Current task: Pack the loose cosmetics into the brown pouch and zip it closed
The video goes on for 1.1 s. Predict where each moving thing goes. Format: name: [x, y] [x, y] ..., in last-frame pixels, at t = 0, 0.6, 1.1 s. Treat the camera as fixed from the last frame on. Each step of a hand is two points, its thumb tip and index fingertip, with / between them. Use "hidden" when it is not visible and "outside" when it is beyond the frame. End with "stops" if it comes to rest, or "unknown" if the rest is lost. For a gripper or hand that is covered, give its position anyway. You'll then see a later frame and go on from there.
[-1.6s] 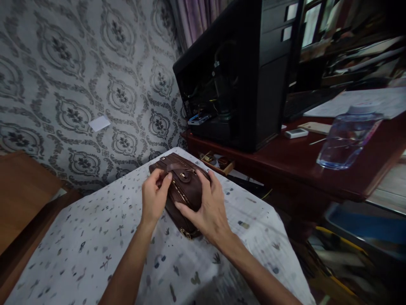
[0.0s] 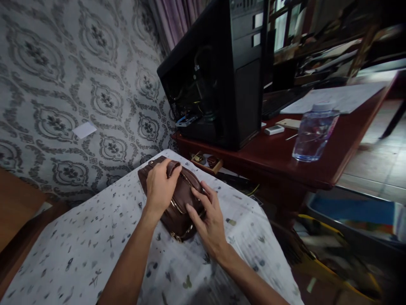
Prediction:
left hand: [179, 165]/[177, 172] [189, 174]/[187, 181] [162, 183]/[158, 191]

